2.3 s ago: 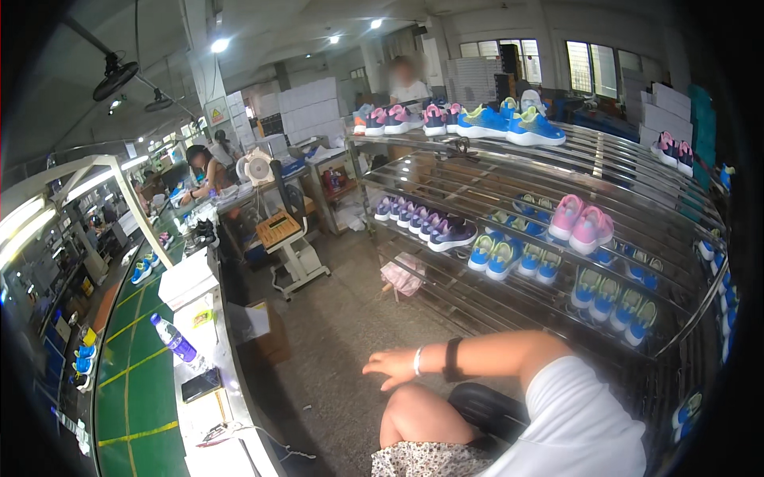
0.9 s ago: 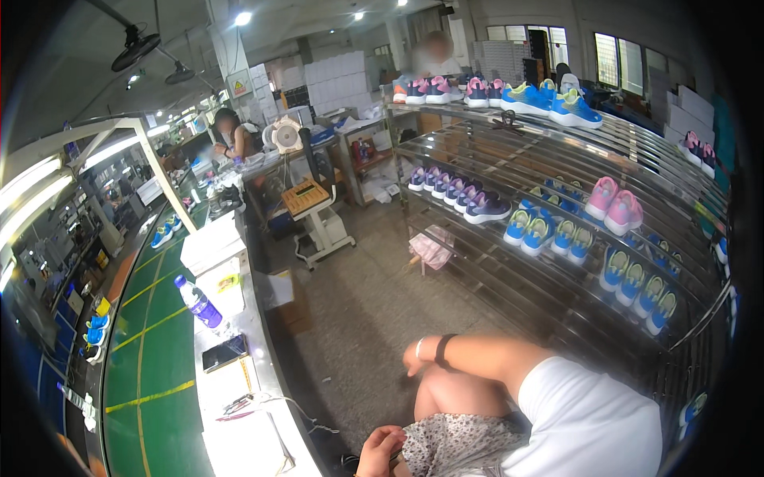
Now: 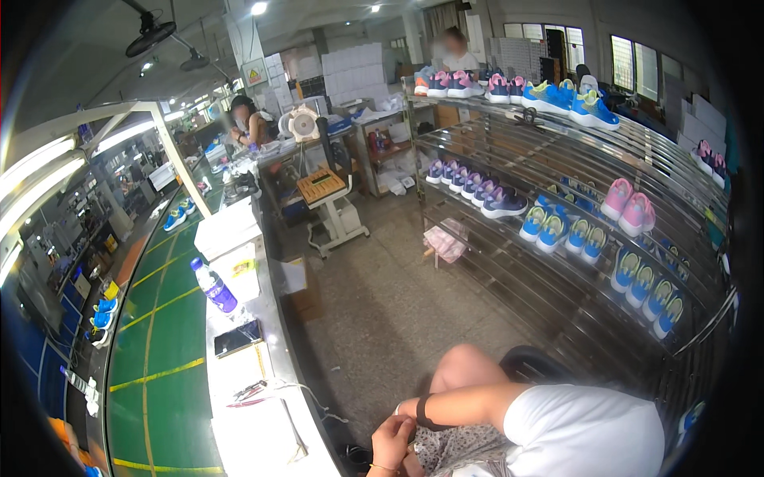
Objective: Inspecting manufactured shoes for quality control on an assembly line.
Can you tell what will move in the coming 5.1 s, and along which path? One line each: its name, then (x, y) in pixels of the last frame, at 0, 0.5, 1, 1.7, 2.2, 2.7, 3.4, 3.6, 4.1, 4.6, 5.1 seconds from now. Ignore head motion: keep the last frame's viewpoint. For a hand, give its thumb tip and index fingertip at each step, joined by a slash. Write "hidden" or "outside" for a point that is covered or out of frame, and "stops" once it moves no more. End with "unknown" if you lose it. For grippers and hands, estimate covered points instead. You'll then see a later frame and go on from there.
left hand: (412, 421)/(410, 418) (391, 418)/(394, 416) (387, 417)/(390, 415) (402, 409)/(406, 406) (403, 409)/(405, 407) (403, 411)/(405, 409) (402, 412)/(405, 409) (402, 410)/(404, 409) (421, 413)/(417, 409) outside/(325, 474) outside
right hand: (406, 432)/(403, 433) (398, 444)/(396, 443) (400, 454)/(397, 453) (418, 470)/(414, 469) (411, 461)/(407, 460) (398, 451)/(393, 449) (402, 456)/(397, 453) (402, 457)/(397, 454) (405, 463)/(399, 461) (423, 455)/(416, 449) (408, 456)/(398, 449)

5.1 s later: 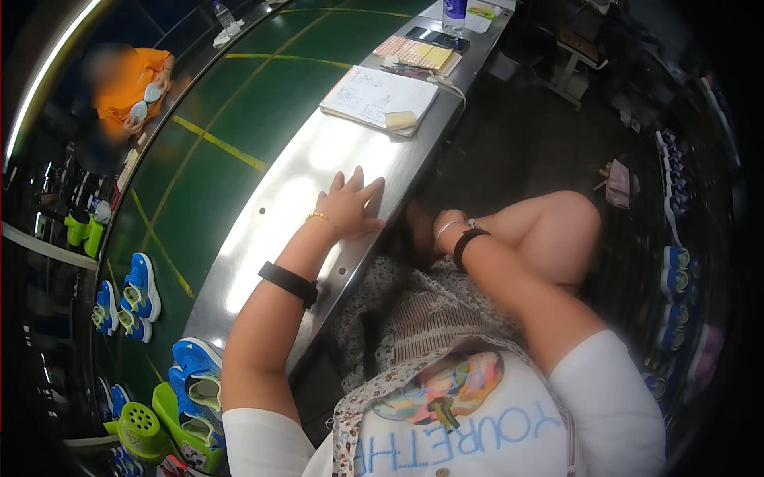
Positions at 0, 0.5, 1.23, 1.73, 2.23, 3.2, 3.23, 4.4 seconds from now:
pair of blue sneakers with lime lining: (138, 298) (138, 298) (138, 298) (138, 298) (135, 274) (264, 209) (272, 209) (285, 199)
left hand: (379, 230)/(379, 181) (386, 228)/(389, 182) (372, 239)/(388, 192) (316, 197)/(313, 179) (157, 286)/(137, 281) (314, 262)/(287, 255) (325, 263)/(301, 253) (311, 279)/(269, 259)
right hand: (449, 246)/(449, 234) (453, 218)/(443, 209) (451, 222)/(446, 213) (427, 210)/(426, 199) (384, 230)/(392, 221) (338, 222)/(330, 182) (337, 218)/(330, 179) (377, 217)/(351, 168)

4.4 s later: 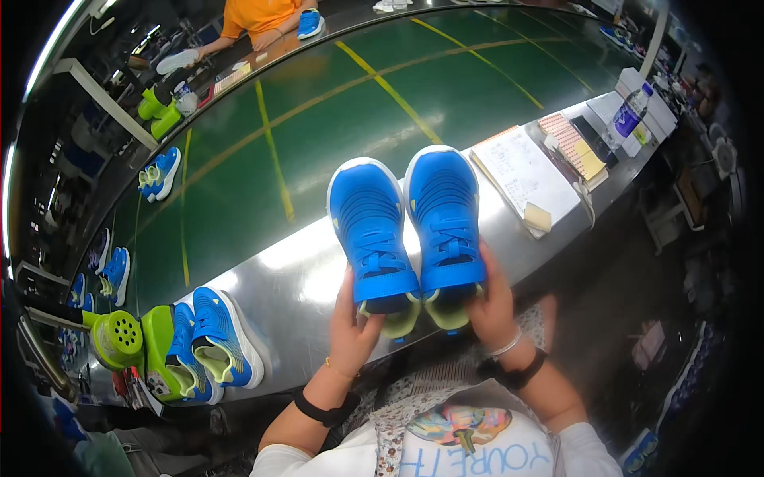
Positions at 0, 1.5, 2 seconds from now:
pair of blue sneakers with lime lining: (408, 238) (424, 266) (421, 267)
left hand: (381, 310)/(351, 269) (359, 305)/(375, 290) (362, 295)/(388, 284)
right hand: (471, 294)/(480, 243) (490, 280)/(472, 261) (480, 287)/(465, 272)

